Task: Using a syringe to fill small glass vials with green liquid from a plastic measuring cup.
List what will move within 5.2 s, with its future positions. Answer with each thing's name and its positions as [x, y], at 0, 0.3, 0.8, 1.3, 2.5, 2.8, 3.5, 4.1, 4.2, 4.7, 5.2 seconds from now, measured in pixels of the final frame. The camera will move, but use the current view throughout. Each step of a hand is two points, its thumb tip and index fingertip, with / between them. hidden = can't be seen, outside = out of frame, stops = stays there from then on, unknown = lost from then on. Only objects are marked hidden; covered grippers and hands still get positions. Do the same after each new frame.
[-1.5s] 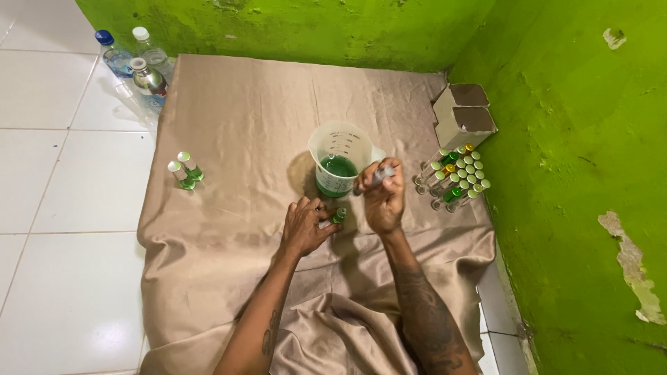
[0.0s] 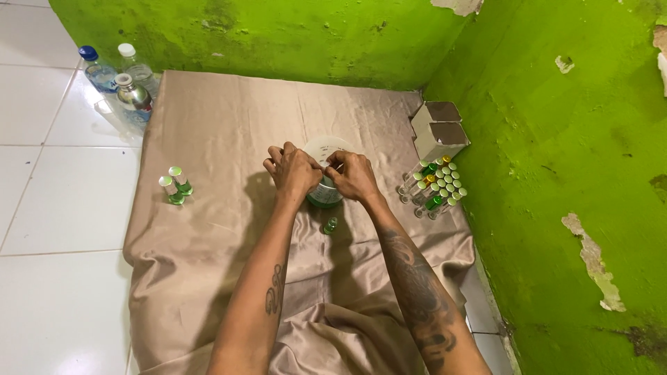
clear plastic syringe: [326, 173] [325, 172] [325, 172] [342, 154] [332, 174] [332, 175] [358, 157] [376, 193] [375, 195] [371, 206] [371, 208]
left hand: [316, 176]/[319, 166] [317, 177]/[318, 168] [317, 167]/[315, 161] [291, 194]/[293, 188] [320, 177]/[324, 169] [322, 179]/[323, 171] [312, 217]/[312, 211] [343, 236]/[336, 218] stops
right hand: [327, 170]/[331, 164] [326, 167]/[331, 163] [330, 159]/[334, 156] [361, 143]/[360, 142] [331, 172]/[335, 163] [330, 172]/[337, 164] [375, 150]/[373, 145] [395, 175]/[386, 174] [397, 179]/[382, 179] [396, 182]/[374, 202] [397, 184]/[377, 208]

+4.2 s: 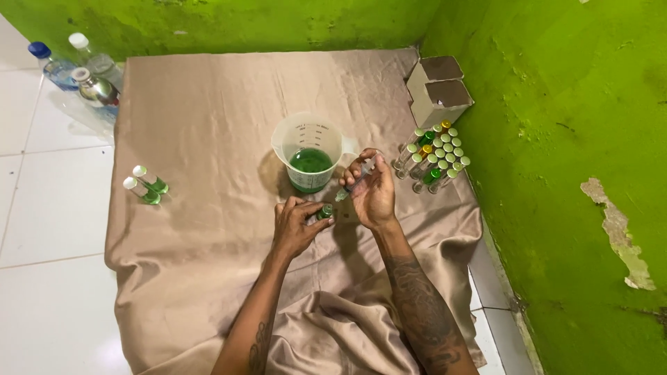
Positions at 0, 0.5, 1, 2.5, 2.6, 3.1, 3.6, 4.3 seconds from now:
clear plastic syringe: [357, 178] [355, 190] stops
right hand: [382, 157]/[364, 160] [382, 161]/[358, 186] [384, 162]/[363, 191] stops

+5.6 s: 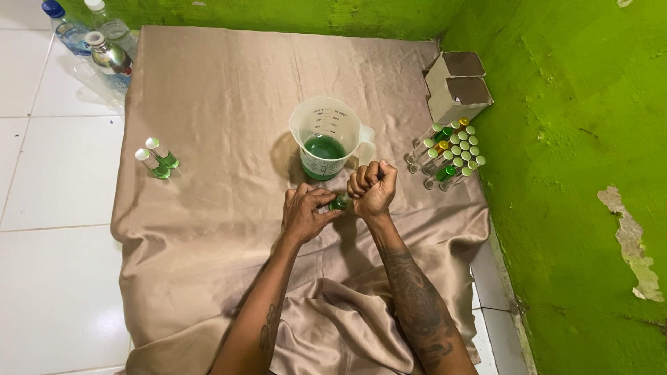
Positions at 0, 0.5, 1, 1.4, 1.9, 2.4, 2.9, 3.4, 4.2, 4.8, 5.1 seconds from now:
clear plastic syringe: [367, 183] [366, 179] [383, 140] [337, 123] [322, 143] [324, 129] [363, 140] [364, 143] [373, 185] stops
left hand: [343, 216]/[337, 195] [342, 215]/[336, 197] [338, 212]/[331, 190] [296, 145]/[290, 144] [315, 143]/[312, 135] [302, 122]/[301, 116] [327, 194]/[325, 188] [342, 212]/[335, 191] [344, 216]/[337, 194] stops
right hand: [387, 160]/[376, 183] [380, 161]/[369, 161] [406, 125]/[400, 124] [335, 121]/[334, 112] [324, 143]/[323, 136] [327, 120]/[333, 117] [384, 129]/[383, 129] [375, 141]/[380, 138] [408, 157]/[380, 178] [390, 160]/[376, 184] [390, 160]/[378, 184]

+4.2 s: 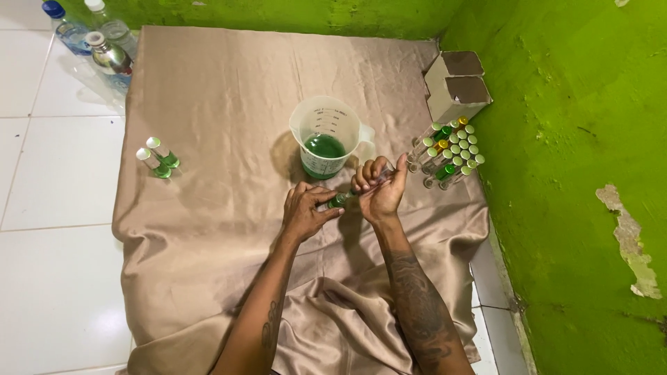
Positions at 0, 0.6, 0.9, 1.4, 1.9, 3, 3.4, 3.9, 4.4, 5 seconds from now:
clear plastic syringe: [372, 183] [368, 184] [369, 183] [369, 184] [369, 184] [369, 185] [368, 184] [367, 183] [388, 153] [357, 117]
left hand: [344, 215]/[337, 192] [343, 215]/[338, 194] [342, 213]/[338, 194] [341, 214]/[338, 194] [341, 214]/[338, 193] [343, 215]/[338, 193] [342, 215]/[337, 193] [342, 215]/[337, 193] [339, 210]/[332, 190] [332, 208]/[329, 193]
right hand: [406, 156]/[379, 177] [389, 158]/[375, 182] [389, 159]/[377, 183] [388, 159]/[377, 182] [388, 160]/[377, 181] [388, 160]/[377, 182] [387, 161]/[376, 181] [386, 160]/[374, 180] [423, 135]/[396, 126] [373, 99]/[363, 96]

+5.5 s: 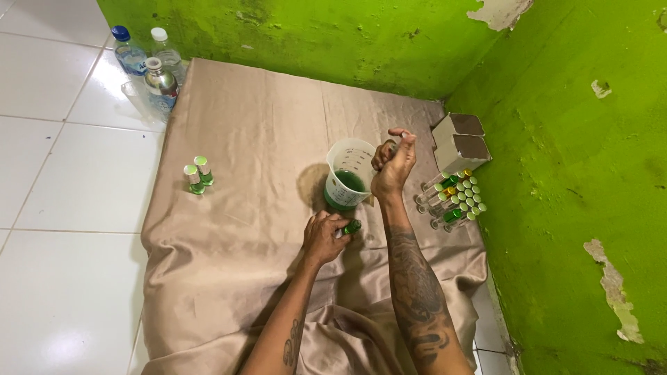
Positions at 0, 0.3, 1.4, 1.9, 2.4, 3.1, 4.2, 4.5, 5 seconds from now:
clear plastic syringe: [388, 151] [385, 157] [402, 223] [399, 217] stops
shiny silver vial cap: hidden hidden [406, 220] [406, 223] [406, 216] [392, 211] [367, 220] stops
left hand: [349, 238]/[351, 224] [349, 237]/[352, 223] [357, 235]/[354, 217] [359, 236]/[355, 215] [359, 236]/[354, 219] [358, 234]/[356, 217] [356, 235]/[355, 216] [353, 233]/[347, 211] [354, 231]/[349, 213]
right hand: [413, 137]/[392, 136] [402, 144]/[392, 135] [387, 236]/[379, 224] [404, 226]/[422, 214] [400, 219]/[406, 210] [391, 216]/[397, 203] [365, 229]/[367, 207] [365, 225]/[365, 203] [363, 225]/[361, 204]

